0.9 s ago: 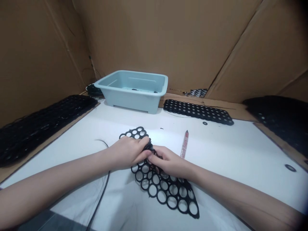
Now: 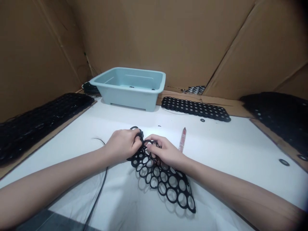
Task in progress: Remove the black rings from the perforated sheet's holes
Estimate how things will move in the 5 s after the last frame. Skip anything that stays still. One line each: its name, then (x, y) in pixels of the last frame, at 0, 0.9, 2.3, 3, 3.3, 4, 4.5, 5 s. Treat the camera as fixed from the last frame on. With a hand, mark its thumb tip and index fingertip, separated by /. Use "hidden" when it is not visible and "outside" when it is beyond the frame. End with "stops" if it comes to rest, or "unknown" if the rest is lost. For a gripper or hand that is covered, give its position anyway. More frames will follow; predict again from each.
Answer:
black perforated rubber sheet: (156, 169) (154, 166) (155, 165) (153, 165) (139, 150) (143, 160) (158, 166) (160, 167)
handful of black rubber rings: hidden hidden hidden (117, 108) (118, 110) (121, 116) (123, 121) (139, 139)
left hand: (138, 136)/(136, 141) (144, 136)/(141, 140) (138, 130)/(136, 134) (124, 112)/(122, 123) (140, 132)/(136, 138) (148, 138)/(147, 144) (130, 117)/(129, 128) (145, 139)/(146, 143)
right hand: (145, 144)/(144, 144) (149, 140)/(147, 141) (149, 136)/(147, 141) (150, 139)/(146, 139) (150, 138)/(148, 134) (150, 143)/(151, 138) (146, 142)/(150, 151) (146, 142)/(148, 150)

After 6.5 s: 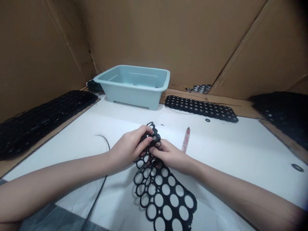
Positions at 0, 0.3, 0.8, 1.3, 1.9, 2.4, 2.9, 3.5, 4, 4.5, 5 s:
black perforated rubber sheet: (158, 175) (156, 172) (155, 170) (157, 172) (151, 174) (155, 169) (154, 172) (155, 162) (154, 161) (152, 157) (152, 158)
handful of black rubber rings: (144, 137) (134, 129) (120, 84) hidden hidden hidden hidden hidden hidden hidden hidden
left hand: (151, 138)/(152, 136) (143, 127)/(146, 128) (118, 83)/(129, 85) (143, 78)/(139, 75) (146, 85)/(143, 96) outside (156, 144)/(146, 139) (149, 144)/(144, 135) (148, 141)/(138, 124) (144, 137)/(140, 121) (142, 138)/(138, 119)
right hand: (147, 147)/(141, 151) (148, 146)/(141, 151) (148, 146)/(142, 151) (149, 146)/(142, 151) (152, 151)/(148, 155) (149, 144)/(148, 149) (152, 138)/(154, 143) (154, 134)/(153, 136) (156, 131)/(156, 134) (157, 131)/(154, 130) (157, 131)/(155, 131)

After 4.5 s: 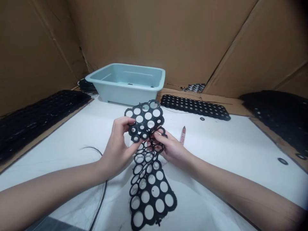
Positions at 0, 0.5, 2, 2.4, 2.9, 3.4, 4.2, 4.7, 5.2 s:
black perforated rubber sheet: (149, 159) (149, 160) (151, 158) (152, 162) (152, 163) (153, 163) (156, 173) (155, 172) (158, 171)
handful of black rubber rings: hidden hidden hidden hidden hidden hidden hidden (120, 114) (140, 133)
left hand: (141, 138)/(136, 122) (138, 140)/(134, 121) (139, 136)/(132, 114) (139, 136)/(133, 115) (138, 137)/(134, 115) (139, 137)/(135, 117) (144, 142)/(144, 135) (123, 115)/(126, 122) (139, 139)/(143, 135)
right hand: (153, 132)/(151, 131) (153, 132)/(152, 132) (156, 130)/(153, 131) (155, 130)/(152, 131) (154, 132)/(151, 136) (152, 134)/(150, 138) (148, 140)/(150, 149) (146, 145)/(147, 148) (146, 144)/(154, 151)

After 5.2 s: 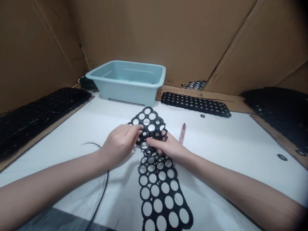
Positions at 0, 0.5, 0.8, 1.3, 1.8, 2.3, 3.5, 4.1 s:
black perforated rubber sheet: (157, 166) (158, 171) (159, 172) (160, 175) (160, 174) (161, 173) (165, 178) (164, 180)
handful of black rubber rings: (140, 129) (137, 128) (118, 109) (142, 134) hidden hidden hidden hidden
left hand: (139, 135)/(142, 131) (136, 121)/(134, 130) (113, 100)/(117, 107) (142, 133)/(144, 134) (146, 138)/(147, 138) (130, 123)/(134, 123) (142, 135)/(144, 135) (144, 136)/(146, 135)
right hand: (145, 139)/(153, 146) (145, 142)/(155, 150) (144, 145)/(150, 150) (144, 143)/(143, 145) (145, 141)/(145, 145) (145, 140)/(145, 139) (148, 137)/(149, 143) (148, 136)/(148, 144)

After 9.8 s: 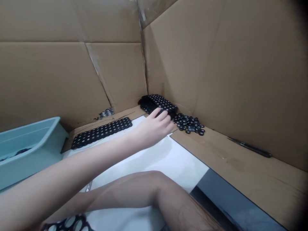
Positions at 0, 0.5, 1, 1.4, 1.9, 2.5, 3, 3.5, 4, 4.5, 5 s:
left hand: (165, 129)/(170, 125) outside outside unknown

